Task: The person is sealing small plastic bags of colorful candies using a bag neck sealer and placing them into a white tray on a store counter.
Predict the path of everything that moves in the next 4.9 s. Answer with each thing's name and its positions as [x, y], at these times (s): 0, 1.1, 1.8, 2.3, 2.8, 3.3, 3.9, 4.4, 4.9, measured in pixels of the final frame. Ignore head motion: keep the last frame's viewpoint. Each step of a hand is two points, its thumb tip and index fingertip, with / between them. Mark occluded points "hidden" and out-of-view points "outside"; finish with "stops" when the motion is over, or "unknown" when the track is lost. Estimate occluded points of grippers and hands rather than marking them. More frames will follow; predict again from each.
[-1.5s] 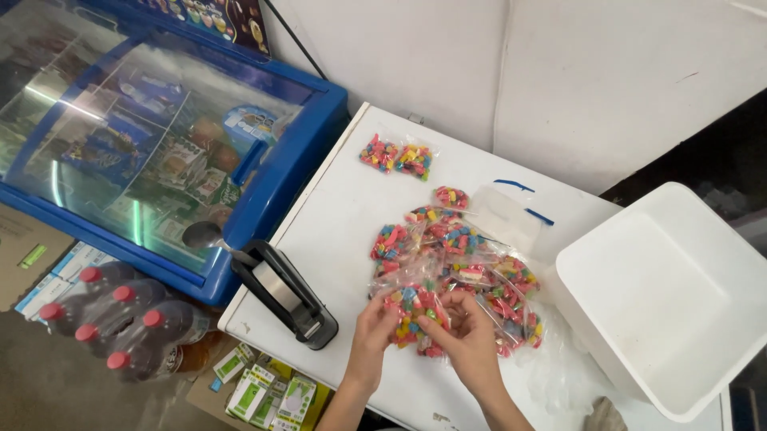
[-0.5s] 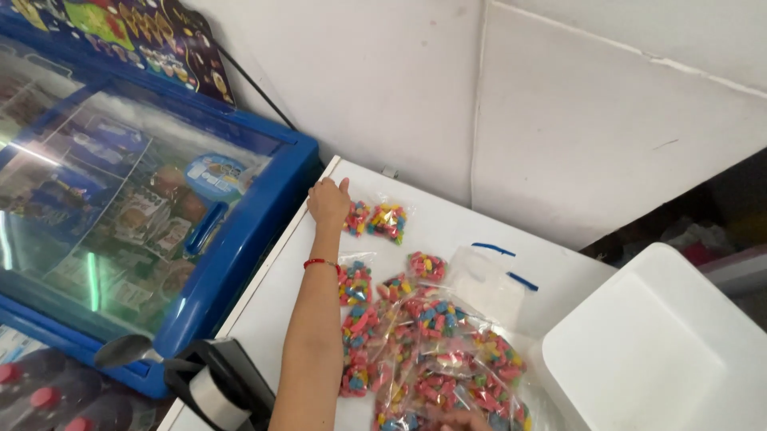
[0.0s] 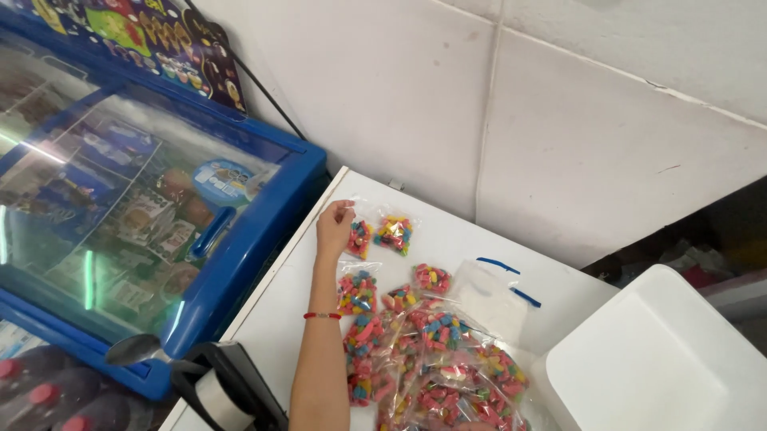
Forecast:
small bag of mostly pink candies: [358, 236] outside outside outside outside outside outside outside outside
left hand: [350, 212]/[352, 206] outside outside outside outside/[363, 425] outside outside outside outside
right hand: [445, 417]/[444, 408] outside outside outside outside outside outside outside outside

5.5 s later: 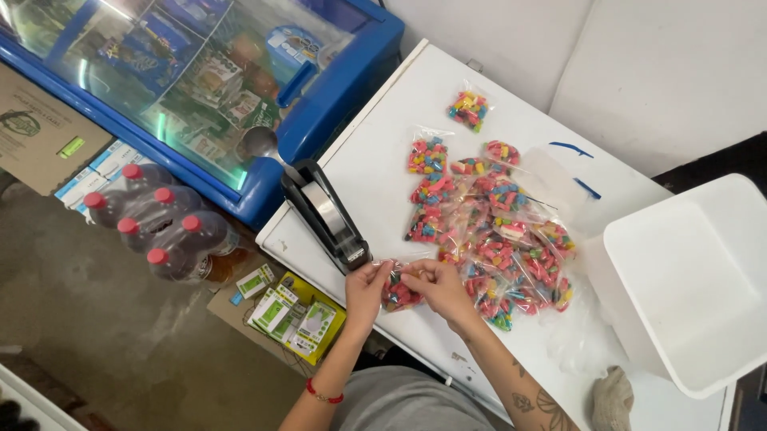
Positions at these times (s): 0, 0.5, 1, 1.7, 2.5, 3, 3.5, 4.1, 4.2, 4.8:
small bag of mostly pink candies: [400, 290] [399, 291] [399, 288] [401, 283] [447, 242] [465, 153] stops
small bag of yellow, pink and blue candies: [469, 109] [469, 109] [469, 109] [469, 109] [469, 109] [469, 109] [468, 99] [472, 209] [474, 223] [465, 282]
left hand: [392, 261]/[395, 259] [395, 262]/[400, 260] [390, 263]/[396, 260] [391, 264]/[398, 259] [428, 254]/[422, 224] [426, 238]/[428, 231] [425, 230]/[430, 230] [501, 220]/[468, 174] [488, 232]/[463, 199] [463, 278]/[465, 252]
right hand: [402, 278]/[402, 270] [399, 278]/[402, 265] [410, 282]/[401, 274] [420, 272]/[426, 250] [467, 215]/[464, 218] [484, 133]/[481, 137] [490, 84]/[488, 89] [489, 179]/[486, 169] [520, 193]/[519, 175] [493, 257]/[491, 259]

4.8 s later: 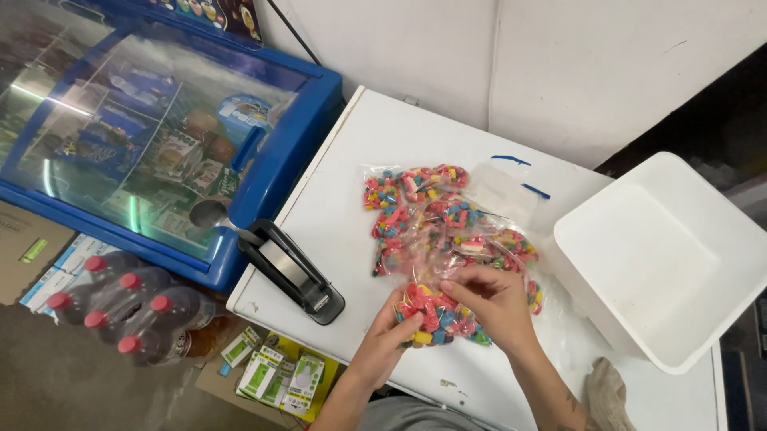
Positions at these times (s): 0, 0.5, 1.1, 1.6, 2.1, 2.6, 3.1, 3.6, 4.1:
small bag of yellow, pink and blue candies: [425, 314] [427, 335] [424, 351] [424, 340] stops
left hand: [422, 310]/[423, 283] [420, 313]/[423, 313] [409, 318]/[413, 310] [413, 315]/[416, 306] [403, 309]/[407, 309] [397, 310]/[403, 313] [416, 313]/[412, 302] [414, 309]/[416, 298] [411, 310]/[415, 306]
right hand: [443, 285]/[442, 286] [433, 305]/[437, 304] [428, 319]/[428, 308] [437, 315]/[437, 298] [448, 310]/[440, 303] [450, 308]/[439, 307] [443, 311]/[446, 308] [441, 312]/[458, 312] [447, 304]/[451, 295]

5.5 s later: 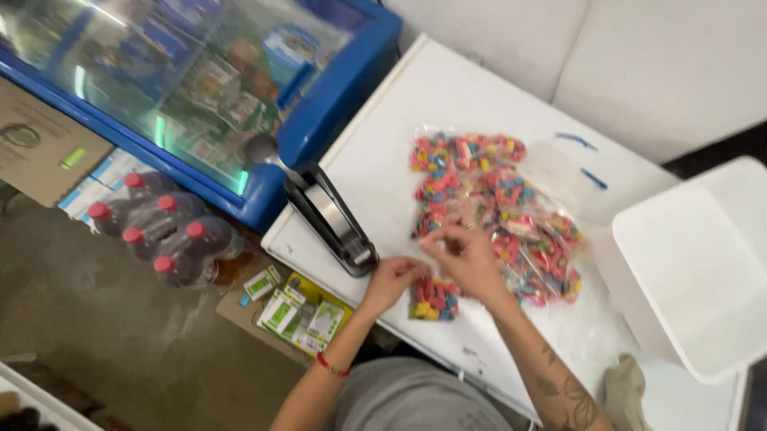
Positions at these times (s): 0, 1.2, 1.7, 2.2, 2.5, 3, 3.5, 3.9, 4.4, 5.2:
small bag of yellow, pink and blue candies: [434, 298] [425, 292] [426, 293] [423, 297] [428, 292] [441, 290] [419, 186] [400, 192] stops
left hand: [425, 265]/[427, 262] [424, 260]/[429, 262] [425, 260]/[431, 261] [422, 262]/[427, 264] [422, 262]/[425, 267] [428, 286]/[434, 282] [368, 318]/[373, 299] [406, 323]/[410, 313] [458, 304]/[446, 260] [446, 296]/[431, 263]
right hand: [423, 246]/[426, 245] [436, 274]/[437, 269] [444, 282]/[447, 263] [434, 277]/[430, 267] [472, 288]/[477, 273] [463, 275]/[457, 273] [435, 182]/[430, 187] [486, 298]/[481, 292] [527, 358]/[563, 327] [564, 152]/[607, 126]

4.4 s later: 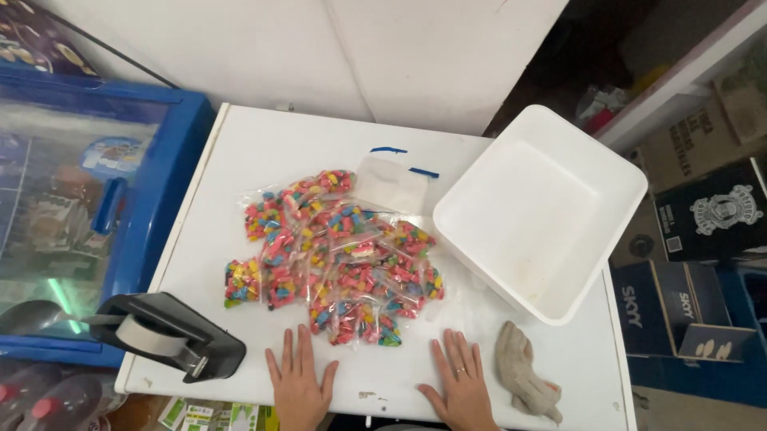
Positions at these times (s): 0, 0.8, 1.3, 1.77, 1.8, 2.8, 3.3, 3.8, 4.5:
stack of clear plastic bags with blue strips: [392, 182] [392, 182] [388, 183] [390, 191] [391, 191] [349, 193] [328, 199] [308, 193] [365, 199]
clear plastic bag with red strip: hidden hidden hidden hidden hidden hidden hidden [403, 151] [384, 134]
left hand: [337, 363]/[305, 329] [330, 357]/[303, 332] [329, 361]/[299, 339] [366, 254]/[360, 233] [371, 244]/[364, 224] [340, 186]/[339, 190] [311, 195]/[319, 195] [295, 192]/[304, 193] [354, 194]/[351, 185]
right hand: [418, 384]/[433, 341] [382, 176]/[411, 138] [389, 121]/[394, 157] [388, 181]/[406, 174] [388, 183]/[406, 177] [408, 204]/[400, 195] [425, 220]/[422, 214] [423, 142]/[420, 136] [408, 146]/[406, 144]

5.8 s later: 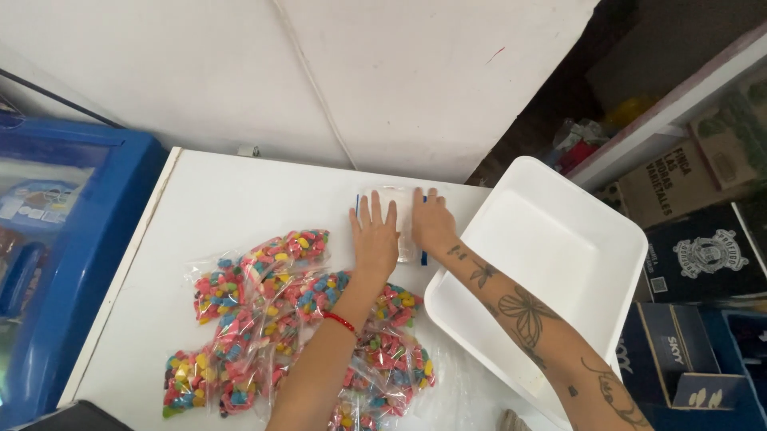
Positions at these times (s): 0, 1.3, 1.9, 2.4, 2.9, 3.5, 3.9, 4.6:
white plastic tray: [539, 285] [542, 321] [545, 328] stops
small bag of pink, yellow and green candies: [398, 306] [398, 306] [381, 313] [503, 266] [480, 229] [491, 233] stops
small bag of pink and blue candies: [321, 291] [321, 291] [321, 291] [321, 291] [321, 291] [361, 301] [489, 271] [479, 251]
left hand: [394, 237]/[387, 211] outside outside/[399, 428] [438, 402]/[425, 357] [349, 382]/[337, 355] [364, 301]/[362, 302] [382, 322]/[393, 298] [308, 347]/[311, 326]
right hand: [417, 228]/[418, 203] outside [400, 308]/[408, 327] [513, 240]/[496, 254] [499, 194]/[481, 219] [377, 316]/[374, 296] [500, 257]/[514, 274] [492, 220]/[476, 241]

